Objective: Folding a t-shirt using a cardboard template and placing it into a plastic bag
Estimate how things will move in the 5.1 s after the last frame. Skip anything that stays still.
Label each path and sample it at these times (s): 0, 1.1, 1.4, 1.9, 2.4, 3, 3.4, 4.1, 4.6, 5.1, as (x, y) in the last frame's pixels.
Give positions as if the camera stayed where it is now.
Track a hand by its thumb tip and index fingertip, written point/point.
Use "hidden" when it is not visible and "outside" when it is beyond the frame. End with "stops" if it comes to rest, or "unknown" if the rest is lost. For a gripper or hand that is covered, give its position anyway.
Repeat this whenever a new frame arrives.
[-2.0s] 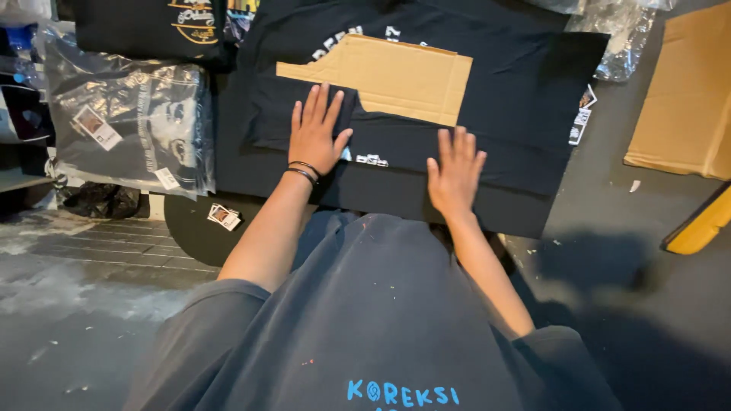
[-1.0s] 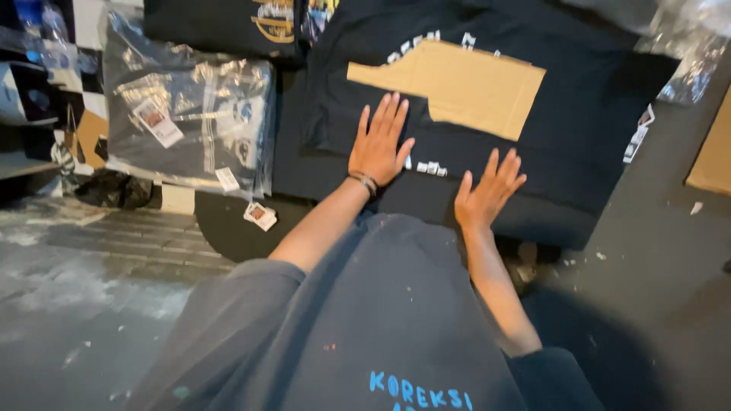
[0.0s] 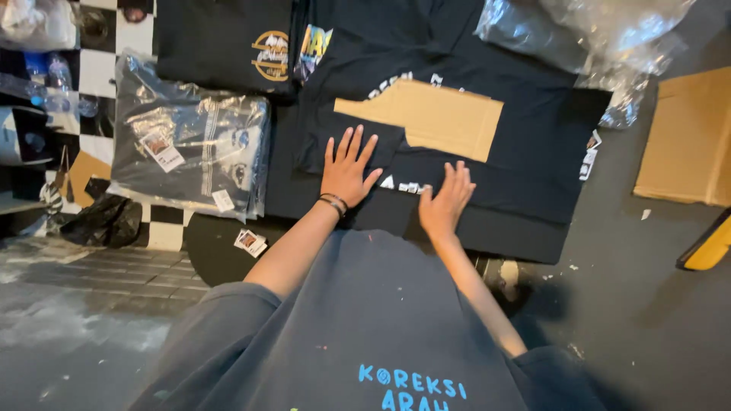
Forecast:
left hand: (380, 172)/(376, 138) (334, 158)/(321, 126) (324, 157)/(306, 128) (306, 159)/(297, 135) (367, 165)/(365, 130) (368, 169)/(377, 135) (384, 175)/(396, 141) (413, 182)/(419, 151) (418, 183)/(424, 145) (412, 186)/(422, 144)
right hand: (427, 189)/(447, 164) (441, 184)/(463, 159) (400, 189)/(410, 157) (407, 191)/(421, 160) (390, 187)/(395, 154) (446, 195)/(466, 170) (412, 192)/(427, 164) (440, 186)/(460, 163) (555, 201)/(580, 186) (469, 203)/(493, 182)

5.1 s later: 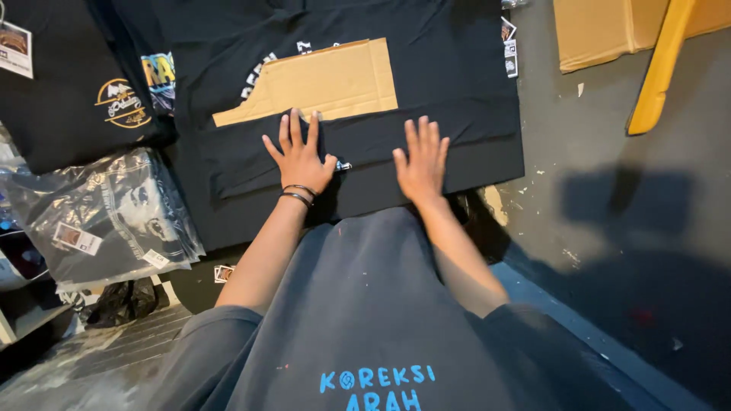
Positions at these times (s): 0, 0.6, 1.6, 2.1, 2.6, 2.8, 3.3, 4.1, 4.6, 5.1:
brown cardboard folding template: (321, 83) (321, 83) (321, 83) (321, 83) (321, 83) (321, 83) (321, 83) (318, 90) (322, 94) (340, 106)
left hand: (329, 161)/(316, 115) (326, 158)/(315, 115) (290, 169)/(266, 136) (280, 174)/(249, 141) (245, 172)/(208, 149) (285, 167)/(258, 136) (292, 163)/(269, 132) (316, 124)/(290, 93) (312, 119)/(289, 94) (308, 109)/(289, 75)
right hand: (396, 152)/(408, 121) (408, 148)/(418, 118) (338, 172)/(324, 139) (372, 150)/(370, 121) (401, 133)/(409, 101) (332, 170)/(328, 136) (443, 137)/(455, 107) (378, 66)/(374, 36) (383, 72)/(377, 39) (434, 126)/(440, 96)

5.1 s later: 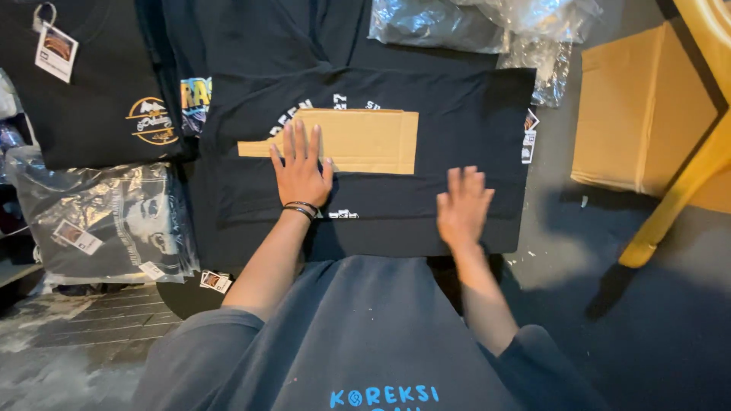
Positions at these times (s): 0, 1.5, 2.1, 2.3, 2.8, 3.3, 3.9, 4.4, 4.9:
black t-shirt with white print: (368, 176) (342, 101) (354, 123) (362, 136) (360, 138) (366, 145) (365, 147) (373, 142) (380, 148)
left hand: (327, 158)/(317, 124) (256, 10)/outside (241, 185)/(239, 184) (256, 207)/(253, 201) (324, 146)/(321, 139) (345, 156)/(347, 142) (379, 177)/(382, 158) (379, 176)/(381, 150) (378, 176)/(381, 150)
right hand: (442, 194)/(453, 169) (323, 69)/(325, 48) (443, 132)/(445, 125) (433, 134)/(436, 130) (433, 141)/(433, 136) (429, 147)/(433, 141) (419, 146)/(423, 143) (477, 131)/(480, 123) (502, 137)/(506, 140)

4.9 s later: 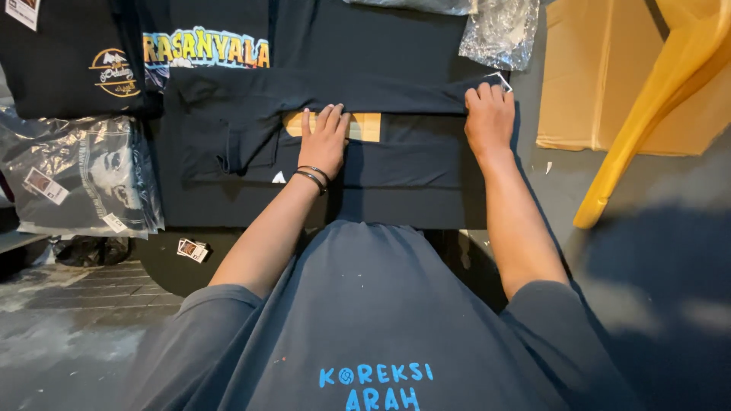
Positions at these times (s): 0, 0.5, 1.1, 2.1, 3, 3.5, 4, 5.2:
black t-shirt with white print: (343, 110) (338, 111) (328, 120) (327, 126) (334, 127) (331, 126) (332, 133) (332, 133)
left hand: (345, 142)/(347, 115) (347, 141)/(349, 118) (360, 88)/(363, 67) (361, 137)/(356, 99) (359, 113)/(356, 99) (371, 81)/(363, 74) (374, 86)/(370, 57) (389, 201)/(392, 168)
right hand: (470, 103)/(473, 105) (487, 118)/(489, 115) (462, 79)/(474, 71) (468, 118)/(488, 90) (465, 99)/(473, 73) (462, 92)/(469, 87) (483, 82)/(494, 59) (447, 155)/(457, 127)

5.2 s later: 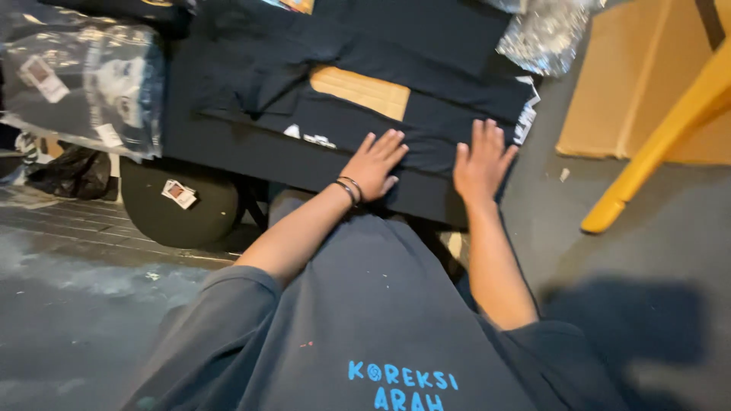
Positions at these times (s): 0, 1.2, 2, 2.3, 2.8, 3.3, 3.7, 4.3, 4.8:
black t-shirt with white print: (360, 108) (320, 84) (326, 88) (329, 85) (334, 88) (340, 92) (335, 87) (339, 90) (338, 84)
left hand: (395, 181)/(405, 148) outside (252, 124)/(245, 73) (226, 102)/(231, 83) (240, 92)/(234, 69) (232, 47)/(232, 57) (211, 41)/(217, 44) (220, 69)/(207, 36) (223, 84)/(215, 71)
right hand: (461, 147)/(477, 121) (273, 112)/(260, 97) (274, 97)/(270, 89) (276, 95)/(275, 87) (291, 63)/(296, 70) (273, 64)/(282, 59) (292, 64)/(301, 63) (317, 61)/(318, 58) (309, 81)/(308, 49)

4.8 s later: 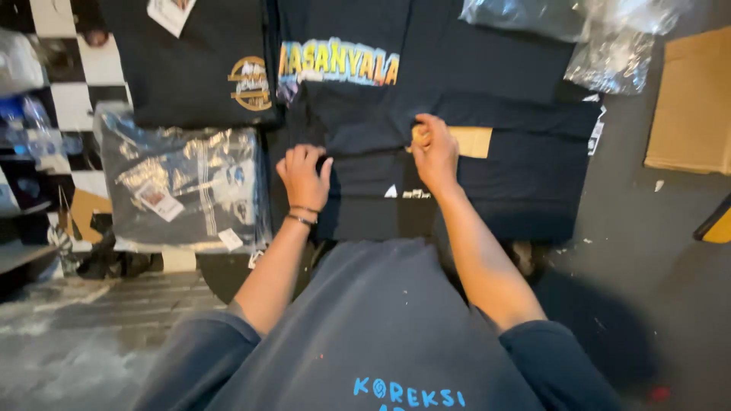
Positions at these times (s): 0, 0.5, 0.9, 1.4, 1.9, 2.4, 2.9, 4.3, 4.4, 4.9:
black t-shirt with white print: (443, 143) (442, 144) (438, 146) (443, 146) (447, 145) (453, 153) (450, 150) (465, 156) (471, 155) (492, 154)
left hand: (330, 164)/(324, 155) (324, 152)/(316, 154) (353, 163)/(350, 141) (362, 157)/(357, 134) (359, 144)/(348, 121) (325, 123)/(318, 102) (342, 126)/(325, 88) (583, 115)/(589, 105) (585, 115)/(590, 108) (543, 113)/(549, 99)
right hand: (415, 145)/(417, 119) (418, 140)/(421, 130) (437, 127)/(440, 126) (449, 143)/(456, 114) (436, 150)/(441, 124) (387, 119)/(395, 114) (374, 151)/(378, 120) (561, 193)/(569, 193) (566, 192)/(571, 192) (537, 193)/(543, 185)

